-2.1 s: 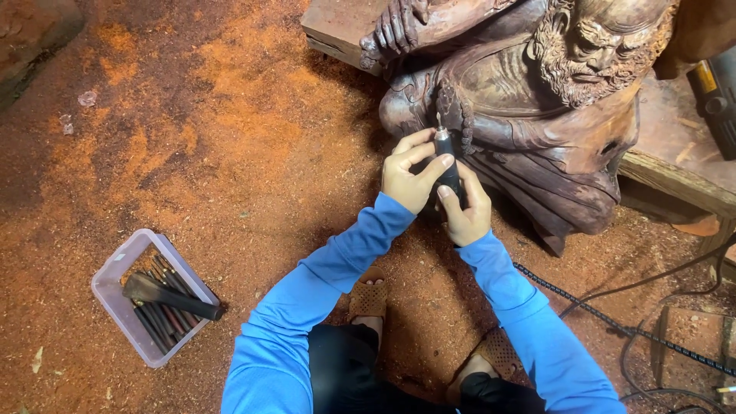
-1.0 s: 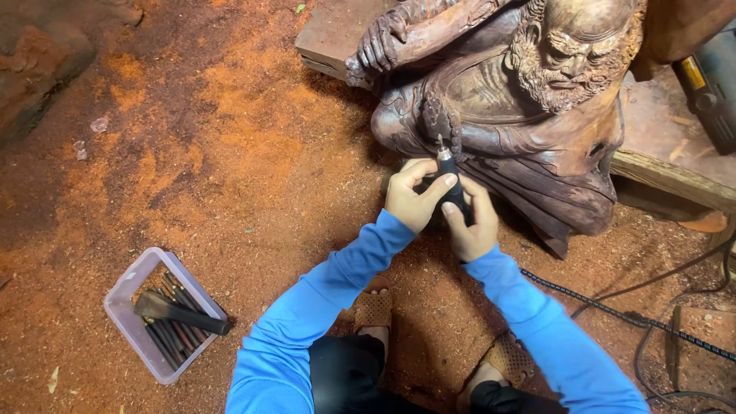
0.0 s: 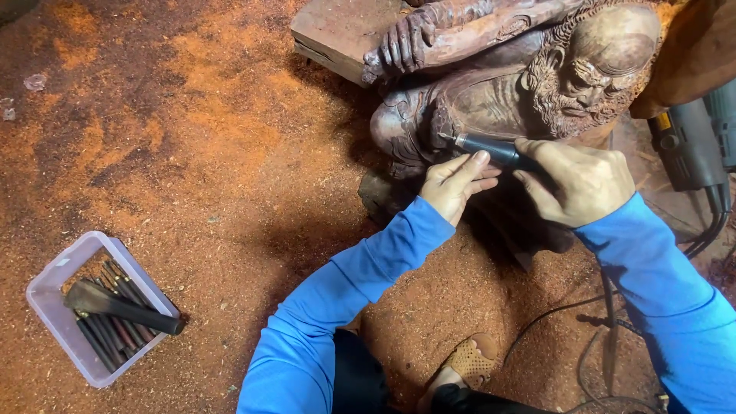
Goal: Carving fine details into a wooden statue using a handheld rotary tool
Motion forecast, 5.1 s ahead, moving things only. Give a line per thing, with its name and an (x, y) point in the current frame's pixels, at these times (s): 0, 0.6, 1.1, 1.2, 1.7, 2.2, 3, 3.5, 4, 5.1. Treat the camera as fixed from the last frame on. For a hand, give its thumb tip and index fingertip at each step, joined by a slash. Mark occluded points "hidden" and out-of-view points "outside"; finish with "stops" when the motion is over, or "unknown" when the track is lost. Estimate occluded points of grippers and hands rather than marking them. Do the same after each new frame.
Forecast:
black handheld rotary carving tool: (503, 154) (507, 152) (512, 153) (513, 154) (511, 156) (509, 154) (512, 191) (482, 204) (481, 201) (506, 154)
left hand: (481, 159)/(493, 155) (483, 158)/(496, 153) (486, 158)/(498, 155) (487, 158)/(498, 155) (487, 161)/(498, 160) (484, 159)/(497, 158) (505, 174)/(508, 167) (477, 170)/(488, 168) (477, 170)/(488, 165) (487, 161)/(500, 159)
right hand: (529, 170)/(527, 143) (530, 170)/(528, 143) (537, 172)/(533, 144) (535, 172)/(534, 143) (538, 176)/(532, 147) (537, 173)/(528, 146) (514, 220)/(524, 179) (474, 232)/(487, 187) (473, 225)/(488, 184) (531, 180)/(519, 144)

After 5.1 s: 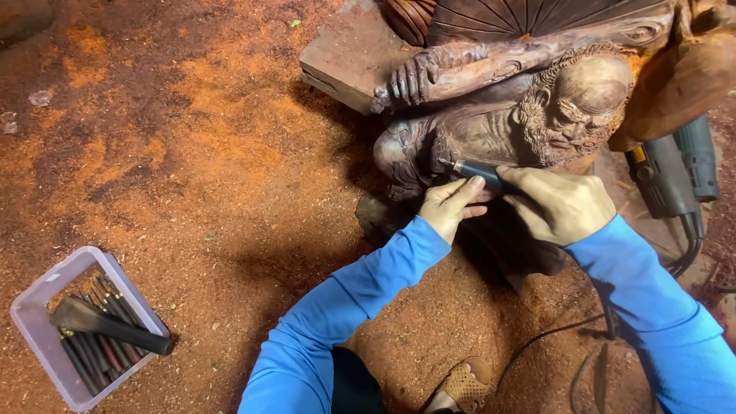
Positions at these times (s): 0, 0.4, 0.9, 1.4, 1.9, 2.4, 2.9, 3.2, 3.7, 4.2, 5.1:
black handheld rotary carving tool: (495, 178) (492, 177) (497, 230) (448, 258) (408, 204) (405, 189) (403, 187) (402, 188) (384, 246) (405, 195) (400, 189)
left hand: (477, 184)/(488, 183) (475, 180)/(486, 180) (493, 214)/(493, 209) (448, 230)/(448, 242) (416, 180)/(416, 185) (414, 167)/(413, 177) (414, 164)/(413, 174) (413, 165)/(413, 175) (386, 217)/(388, 230) (415, 167)/(416, 174) (413, 164)/(415, 175)
right hand: (517, 202)/(507, 169) (515, 199)/(505, 166) (493, 252)/(498, 216) (444, 277)/(457, 234) (399, 218)/(425, 183) (395, 204)/(428, 175) (395, 202)/(428, 172) (394, 203)/(427, 172) (379, 259)/(389, 232) (400, 207)/(390, 198) (401, 191)/(390, 183)

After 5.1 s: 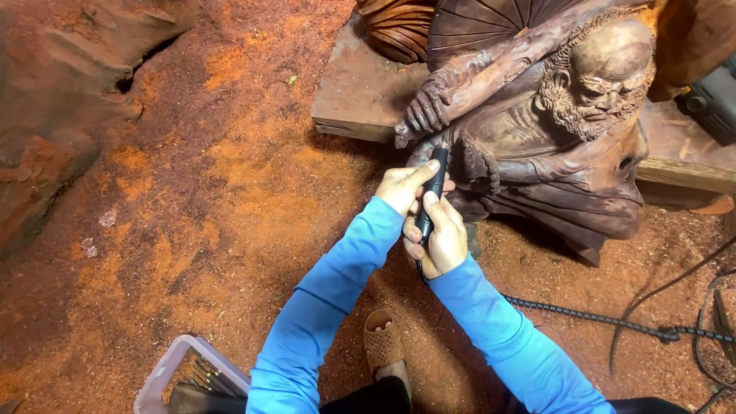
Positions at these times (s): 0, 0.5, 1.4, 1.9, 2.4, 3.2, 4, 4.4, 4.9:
left hand: (435, 166)/(440, 174) (438, 169)/(441, 176) (441, 171)/(443, 178) (439, 171)/(442, 176) (439, 176)/(440, 180) (437, 180)/(438, 182) stops
right hand: (433, 195)/(420, 191) (431, 202)/(419, 198) (431, 205)/(419, 200) (432, 203)/(419, 198) (433, 205)/(419, 198) stops

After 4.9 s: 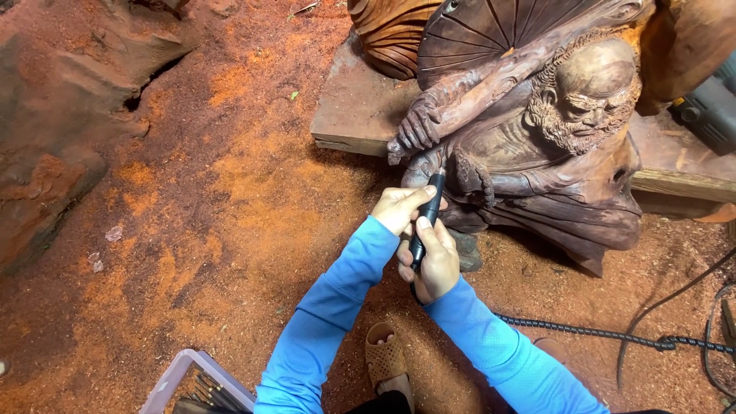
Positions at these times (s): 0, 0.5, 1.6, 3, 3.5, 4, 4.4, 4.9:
black handheld rotary carving tool: (427, 215) (426, 216) (450, 213) (458, 231) (567, 275) (558, 237) (526, 195) (521, 185)
left hand: (435, 191)/(436, 195) (434, 191)/(436, 193) (439, 194)/(440, 190) (450, 214)/(454, 221) outside (532, 249)/(527, 238) (526, 185)/(527, 189) (520, 171)/(523, 177)
right hand: (425, 220)/(413, 214) (424, 221)/(413, 215) (450, 228)/(444, 193) (453, 252)/(457, 210) (563, 312)/(581, 259) (552, 265)/(569, 220) (517, 225)/(528, 180) (514, 213)/(528, 166)

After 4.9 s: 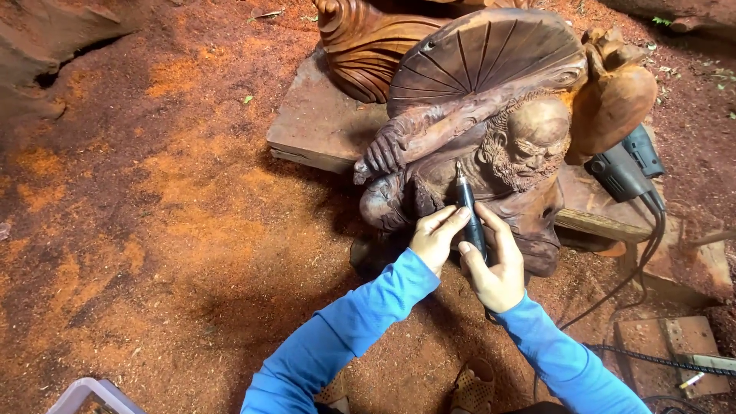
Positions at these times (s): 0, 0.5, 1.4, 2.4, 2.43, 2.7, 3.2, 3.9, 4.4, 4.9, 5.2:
black handheld rotary carving tool: (471, 221) (472, 223) (477, 230) (477, 236) (477, 235) (474, 227) (473, 224) (475, 228) stops
left hand: (470, 208)/(472, 213) (473, 211)/(474, 213) (479, 221)/(477, 223) (477, 227)/(478, 232) (478, 227)/(478, 231) (470, 218)/(474, 221) (463, 212)/(470, 214) (469, 218)/(473, 220) (468, 218)/(473, 220) (471, 221)/(476, 225) (475, 224)/(479, 227)
right hand: (464, 246)/(479, 205) (464, 245)/(481, 204) (467, 251)/(487, 215) (468, 261)/(482, 226) (468, 263)/(481, 227) (466, 255)/(474, 215) (462, 250)/(471, 209) (465, 257)/(474, 217) (464, 255)/(475, 216) (468, 258)/(478, 218) (471, 260)/(480, 220)

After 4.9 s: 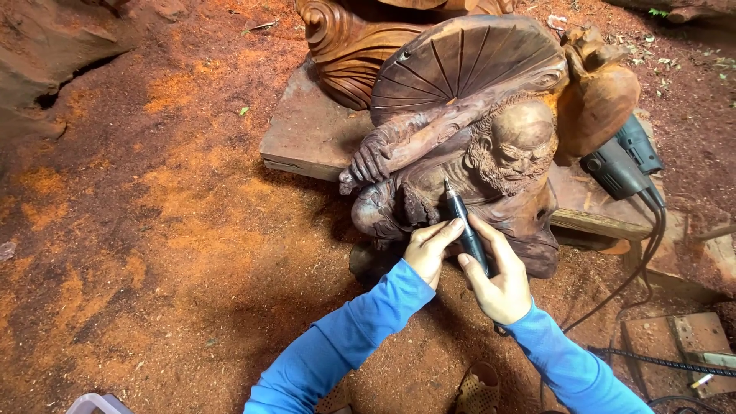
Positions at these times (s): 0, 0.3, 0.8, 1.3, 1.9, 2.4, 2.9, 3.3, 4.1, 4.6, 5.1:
black handheld rotary carving tool: (468, 233) (470, 232) (458, 230) (453, 226) (457, 228) (458, 229) (461, 230) (461, 230) (465, 238) (453, 231) (451, 228)
left hand: (463, 222)/(468, 225) (467, 224)/(472, 227) (452, 217)/(459, 220) (446, 212)/(452, 216) (449, 215)/(455, 221) (453, 217)/(458, 222) (455, 219)/(460, 224) (459, 218)/(464, 222) (464, 228)/(467, 231) (450, 216)/(455, 218) (454, 211)/(457, 212)
right hand: (460, 260)/(468, 219) (463, 262)/(470, 221) (450, 258)/(459, 216) (447, 251)/(456, 207) (450, 253)/(459, 211) (453, 255)/(460, 212) (455, 255)/(463, 214) (455, 256)/(462, 215) (457, 266)/(466, 223) (447, 258)/(455, 214) (447, 254)/(455, 208)

